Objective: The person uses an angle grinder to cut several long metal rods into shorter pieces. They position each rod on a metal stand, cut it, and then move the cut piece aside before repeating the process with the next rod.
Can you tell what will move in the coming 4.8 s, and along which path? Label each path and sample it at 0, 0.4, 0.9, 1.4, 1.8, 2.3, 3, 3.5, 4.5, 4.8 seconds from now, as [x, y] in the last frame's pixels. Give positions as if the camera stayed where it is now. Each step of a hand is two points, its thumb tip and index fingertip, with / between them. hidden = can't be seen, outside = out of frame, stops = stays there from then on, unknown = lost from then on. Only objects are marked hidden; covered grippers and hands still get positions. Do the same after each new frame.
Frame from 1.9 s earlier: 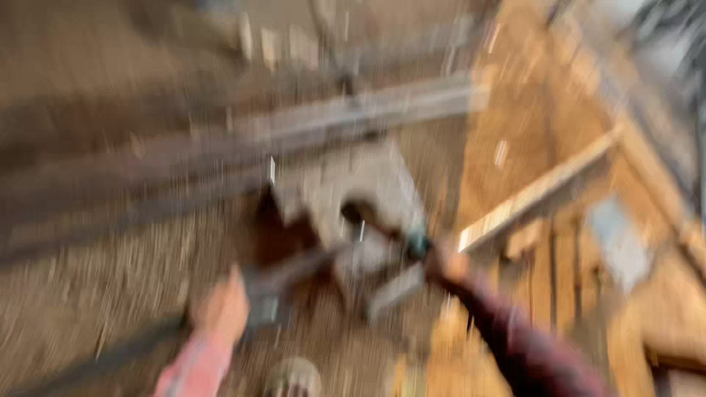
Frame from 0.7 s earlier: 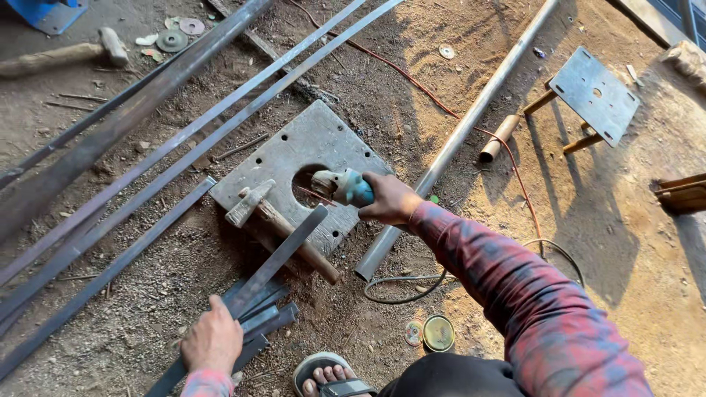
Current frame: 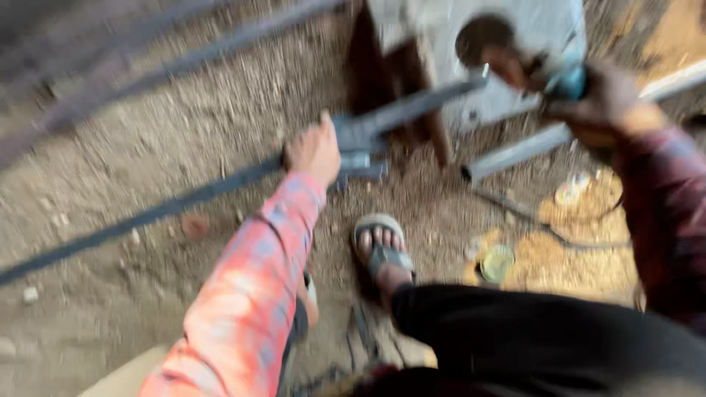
teal angle grinder: [565, 79] [556, 78] [554, 79] [551, 71] [549, 70] [552, 89] [550, 96] [560, 82] [549, 91] [544, 86]
long flat steel bar: [274, 165] [257, 163] [263, 161] [266, 162] [275, 167] [276, 170] [280, 163] [285, 162] [283, 168] [283, 171]
left hand: [325, 138]/[322, 112] [307, 142]/[304, 127] [314, 143]/[308, 127] [312, 143]/[306, 129] [327, 147]/[322, 115] [326, 135]/[325, 116] [332, 140]/[328, 134] [333, 142]/[330, 135] stops
right hand: [542, 112]/[559, 78] [547, 113]/[559, 73] [548, 113]/[567, 81] [546, 106]/[558, 72] [551, 98]/[559, 52] [551, 120]/[565, 78] [550, 125]/[559, 97] [554, 121]/[574, 86] [553, 129]/[571, 95] [544, 119]/[565, 84]

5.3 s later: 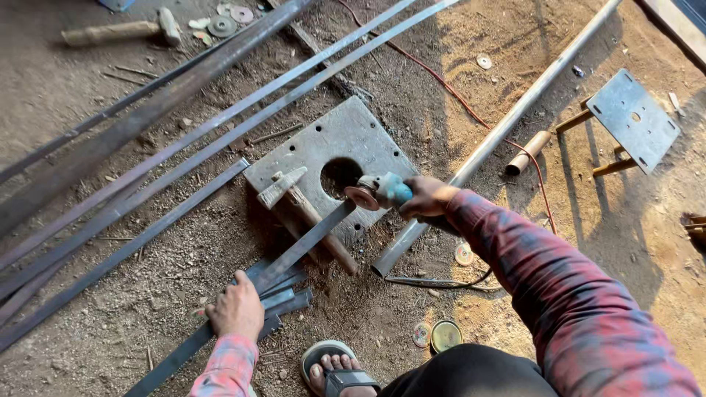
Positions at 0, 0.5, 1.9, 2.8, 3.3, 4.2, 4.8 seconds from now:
teal angle grinder: [396, 192] [416, 173] [391, 189] [391, 180] [377, 171] [391, 179] [391, 176]
right hand: [401, 210]/[400, 196] [408, 183]/[406, 183] [394, 208]/[400, 182] [398, 197]/[393, 187] [389, 189]/[386, 171] [403, 197]/[396, 184] [401, 193]/[397, 181]

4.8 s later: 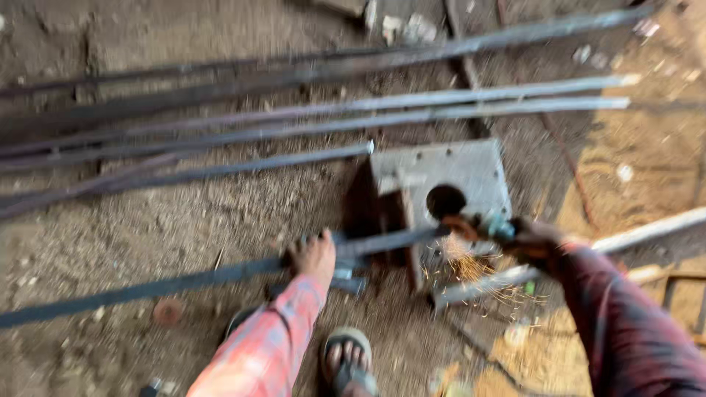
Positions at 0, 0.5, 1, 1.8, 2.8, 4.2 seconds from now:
teal angle grinder: [500, 229] [490, 211] [503, 220] [478, 256] [475, 264] [466, 276]
long flat steel bar: [278, 264] [282, 256] [285, 259] [284, 255] [278, 250] [254, 243]
right hand: [502, 249]/[501, 237] [496, 232]/[498, 217] [506, 243]/[504, 228] [468, 273]/[492, 259] [459, 273]/[489, 267] [459, 288]/[462, 264]

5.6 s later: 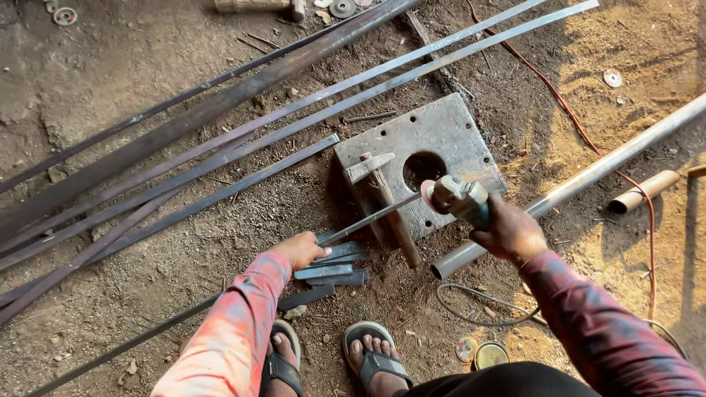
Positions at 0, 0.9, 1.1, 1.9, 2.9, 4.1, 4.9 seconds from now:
teal angle grinder: [475, 211] [473, 228] [476, 221] [479, 207] [474, 208] [481, 224] [485, 213]
long flat steel bar: [254, 279] [252, 282] [253, 281] [255, 280] [254, 277] [262, 279] [268, 281]
right hand: [475, 235]/[488, 202] [462, 244]/[476, 226] [466, 238]/[478, 217] [479, 229]/[492, 205] [469, 235]/[493, 206] [472, 242]/[477, 222] [481, 234]/[480, 213]

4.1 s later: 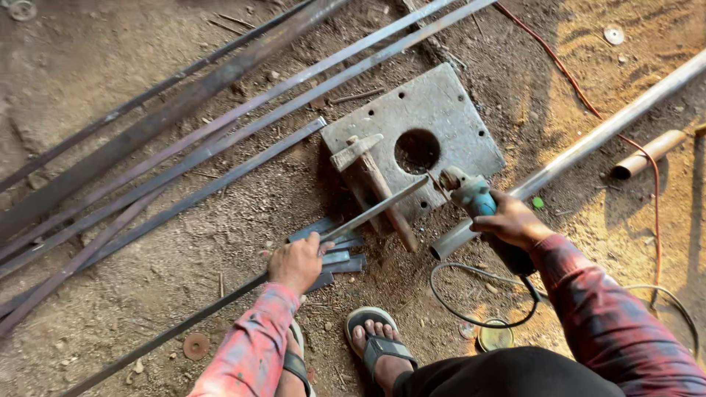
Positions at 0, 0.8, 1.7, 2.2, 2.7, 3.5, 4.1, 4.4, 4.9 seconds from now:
teal angle grinder: [482, 205] [486, 193] [485, 195] [480, 204] [470, 200] [484, 212] [480, 177] [493, 210] [501, 208]
long flat steel bar: [260, 280] [268, 280] [270, 282] [269, 279] [261, 285] [259, 289] [260, 288] [265, 281] [282, 276]
right hand: [473, 225]/[478, 202] [482, 215]/[480, 193] [481, 222]/[500, 200] [475, 230]/[494, 206] [466, 228]/[488, 200] [474, 235]/[488, 208] [485, 203]/[475, 182] [487, 229]/[488, 202] [491, 227]/[494, 206]

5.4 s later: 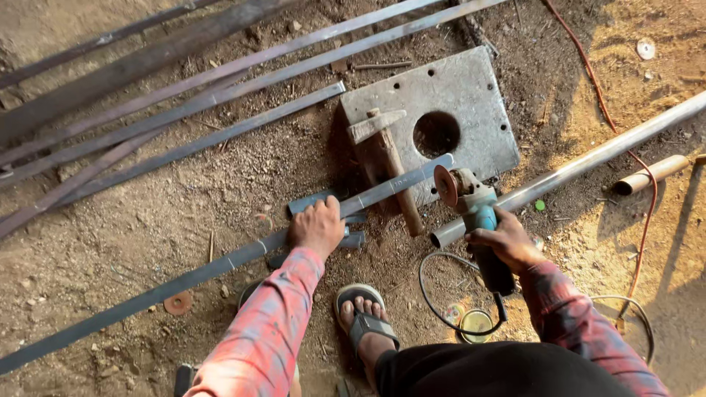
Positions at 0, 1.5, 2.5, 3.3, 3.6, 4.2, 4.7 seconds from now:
teal angle grinder: [481, 219] [475, 206] [478, 202] [473, 208] [478, 203] [478, 198] [475, 191]
right hand: [475, 234]/[475, 212] [466, 222]/[468, 206] [467, 217]/[468, 206] [463, 228]/[467, 213] [465, 220]/[471, 208] [467, 218]/[468, 202] [465, 219]/[467, 199]

